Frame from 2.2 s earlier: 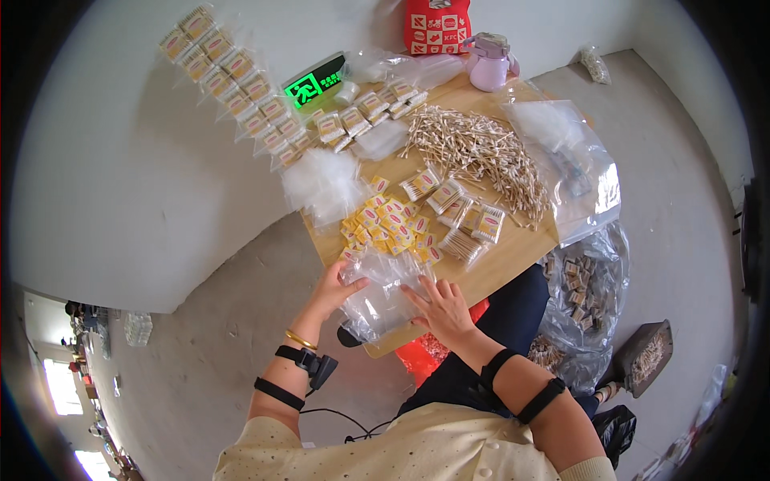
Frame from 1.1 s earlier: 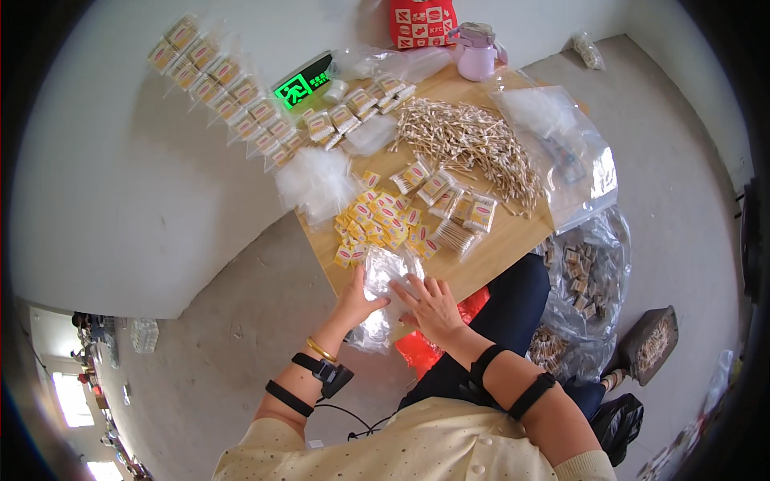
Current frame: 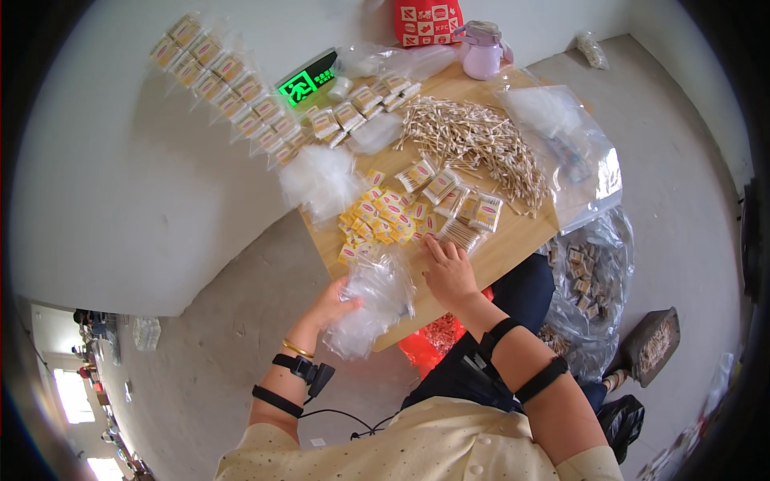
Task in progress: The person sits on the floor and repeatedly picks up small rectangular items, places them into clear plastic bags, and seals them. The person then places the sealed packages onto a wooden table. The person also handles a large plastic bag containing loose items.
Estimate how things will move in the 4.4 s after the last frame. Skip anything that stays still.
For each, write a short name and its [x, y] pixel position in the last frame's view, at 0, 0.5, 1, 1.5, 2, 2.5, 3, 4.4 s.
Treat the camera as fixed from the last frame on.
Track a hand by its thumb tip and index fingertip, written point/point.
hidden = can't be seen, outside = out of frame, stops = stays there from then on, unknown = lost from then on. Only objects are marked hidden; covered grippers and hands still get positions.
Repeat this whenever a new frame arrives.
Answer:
stack of small clear plastic bags: [371, 303] [373, 308] [370, 315] [373, 315] [366, 304] [396, 285] [400, 286] [419, 277]
left hand: [364, 303]/[364, 279] [367, 307]/[369, 285] [369, 312]/[368, 287] [366, 316]/[369, 294] [356, 306]/[360, 284] [389, 282]/[377, 255] [394, 283]/[389, 264] [393, 290]/[392, 247]
right hand: [428, 275]/[423, 246] [422, 298]/[408, 272] [415, 304]/[401, 285] [420, 284]/[399, 262] [441, 305]/[419, 285] [436, 305]/[441, 291] [436, 300]/[445, 291] [441, 295]/[447, 263]

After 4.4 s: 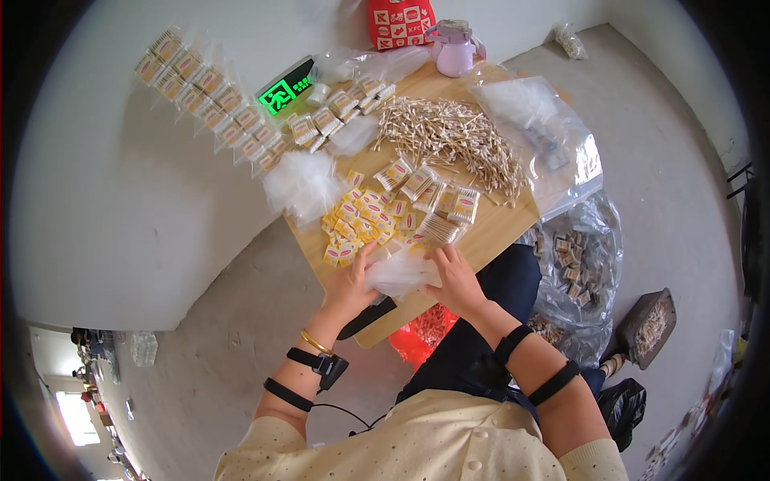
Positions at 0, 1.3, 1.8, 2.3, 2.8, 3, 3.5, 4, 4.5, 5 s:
stack of small clear plastic bags: [402, 272] [408, 280] [403, 287] [398, 274] [391, 269] [386, 267] [385, 255] [410, 254] [439, 242] [524, 249]
left hand: [377, 287]/[373, 244] [379, 288]/[384, 269] [375, 284]/[377, 271] [376, 279]/[374, 258] [382, 291]/[367, 241] [384, 287]/[371, 238] [383, 266]/[381, 252] [403, 256]/[409, 240] [433, 251]/[430, 233] [526, 244]/[516, 216]
right hand: [425, 289]/[429, 257] [409, 224]/[409, 216] [383, 259]/[383, 254] [414, 313]/[415, 248] [417, 277]/[415, 236] [402, 281]/[402, 239] [410, 256]/[419, 231] [450, 235]/[438, 238] [446, 239]/[483, 190] [529, 237]/[521, 225]

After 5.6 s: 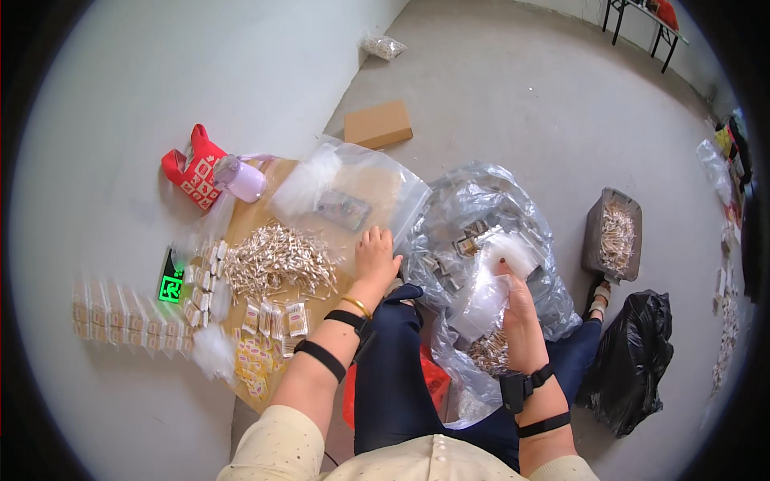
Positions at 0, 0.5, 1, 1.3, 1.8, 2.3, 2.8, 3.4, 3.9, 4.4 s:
stack of small clear plastic bags: [491, 279] [490, 277] [487, 282] [484, 287] [444, 262] [392, 253] [365, 187] [333, 176] [337, 187] [337, 187]
large clear zip bag: [351, 202] [351, 202] [351, 202] [352, 200] [350, 203] [347, 194] [349, 179] [336, 188] [340, 201] [343, 201]
left hand: [397, 254]/[390, 240] [392, 256]/[383, 237] [390, 248]/[385, 241] [377, 239]/[372, 239] [375, 243]/[367, 245] [360, 222]/[352, 230] [373, 216]/[364, 220] [367, 230]/[357, 231] [382, 255]/[373, 249] [306, 330]/[294, 332]
right hand: [501, 265]/[496, 256] [492, 267]/[488, 260] [488, 273]/[482, 266] [485, 277]/[480, 271] [438, 248]/[431, 241] [394, 240]/[392, 232] [377, 172]/[376, 174] [342, 186]/[353, 184] [415, 251]/[410, 248] [452, 295]/[446, 294]

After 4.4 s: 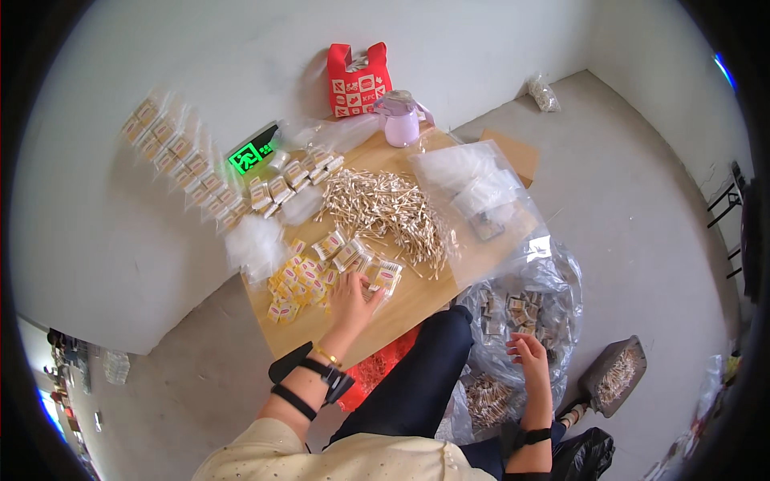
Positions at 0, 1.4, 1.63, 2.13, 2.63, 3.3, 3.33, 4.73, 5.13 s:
small clear swab packet: [385, 279] [515, 414] [514, 423] [517, 420] [516, 423] [513, 426] [513, 424] [531, 409] [528, 415]
bundle of cotton swabs: hidden hidden hidden hidden hidden [512, 421] [512, 420] [531, 406] [529, 413]
yellow paper label: hidden hidden hidden hidden hidden [499, 418] [499, 416] [535, 408] [530, 415]
left hand: [380, 290]/[366, 285] [512, 427]/[502, 415] [506, 430]/[501, 421] [509, 431]/[504, 427] [507, 431]/[503, 431] [501, 386]/[506, 401] [500, 384]/[505, 400] [525, 373]/[509, 387] [528, 379]/[508, 388]
right hand: [518, 340]/[512, 335] [506, 418]/[511, 425] [500, 430]/[507, 437] [514, 428]/[517, 431] [510, 434]/[516, 429] [544, 435]/[538, 430] [544, 432]/[538, 427] [574, 399]/[551, 392] [570, 410]/[547, 405]

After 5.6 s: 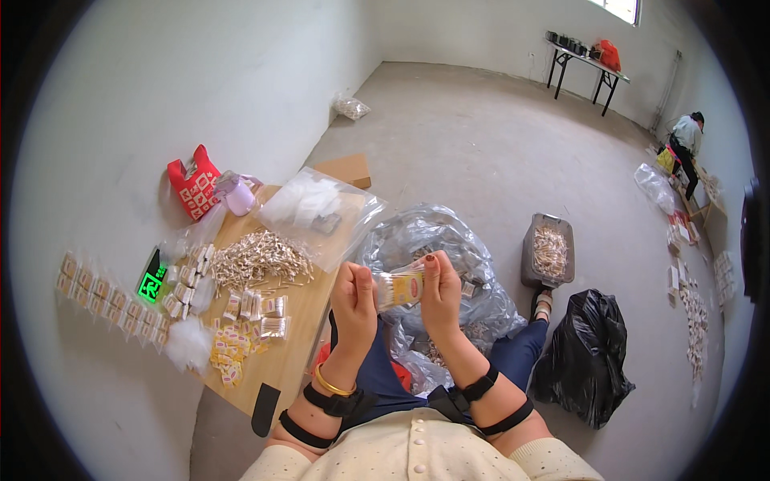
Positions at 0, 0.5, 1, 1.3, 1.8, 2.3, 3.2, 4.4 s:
small clear swab packet: [397, 289] [398, 284] [403, 285] [400, 286] [395, 291] [381, 316] [284, 351] [261, 364]
bundle of cotton swabs: [403, 287] [415, 283] [423, 283] [432, 280] [460, 277] hidden hidden hidden
yellow paper label: [407, 287] [404, 283] [408, 285] [408, 284] [394, 290] [381, 316] [292, 351] [270, 365]
left hand: [366, 267]/[368, 289] [357, 260]/[364, 286] [372, 260]/[368, 286] [370, 265]/[367, 290] [387, 280]/[381, 289] [377, 307]/[370, 314] [290, 345]/[287, 358] [266, 370]/[269, 372]
right hand: [429, 257]/[418, 274] [435, 253]/[422, 271] [436, 253]/[429, 275] [449, 252]/[438, 269] [484, 255]/[470, 270] [463, 315]/[458, 311] [308, 343]/[309, 337] [281, 356]/[279, 353]

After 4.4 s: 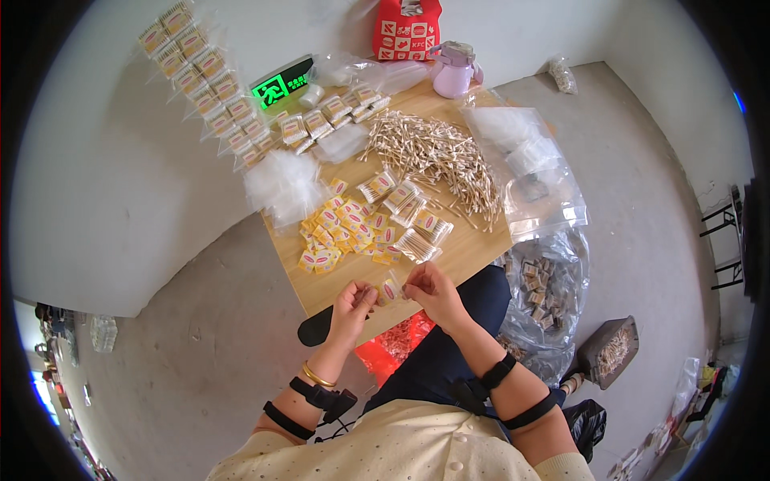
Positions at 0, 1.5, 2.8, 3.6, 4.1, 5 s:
small clear swab packet: [385, 290] [340, 293] stops
small clear swab packet: [416, 248] [416, 248] [428, 271] [474, 257] [486, 288] [598, 376]
yellow paper label: [387, 291] [391, 285] [382, 264] stops
left hand: [375, 289]/[374, 291] [339, 289]/[325, 283] [428, 300]/[420, 262] [409, 288]/[405, 249] [487, 282]/[476, 252] [593, 381]/[586, 370]
right hand: [405, 288]/[406, 283] [400, 284]/[405, 282] [432, 290]/[437, 268] [475, 267]/[473, 258] [508, 279]/[485, 284] [582, 378]/[586, 379]

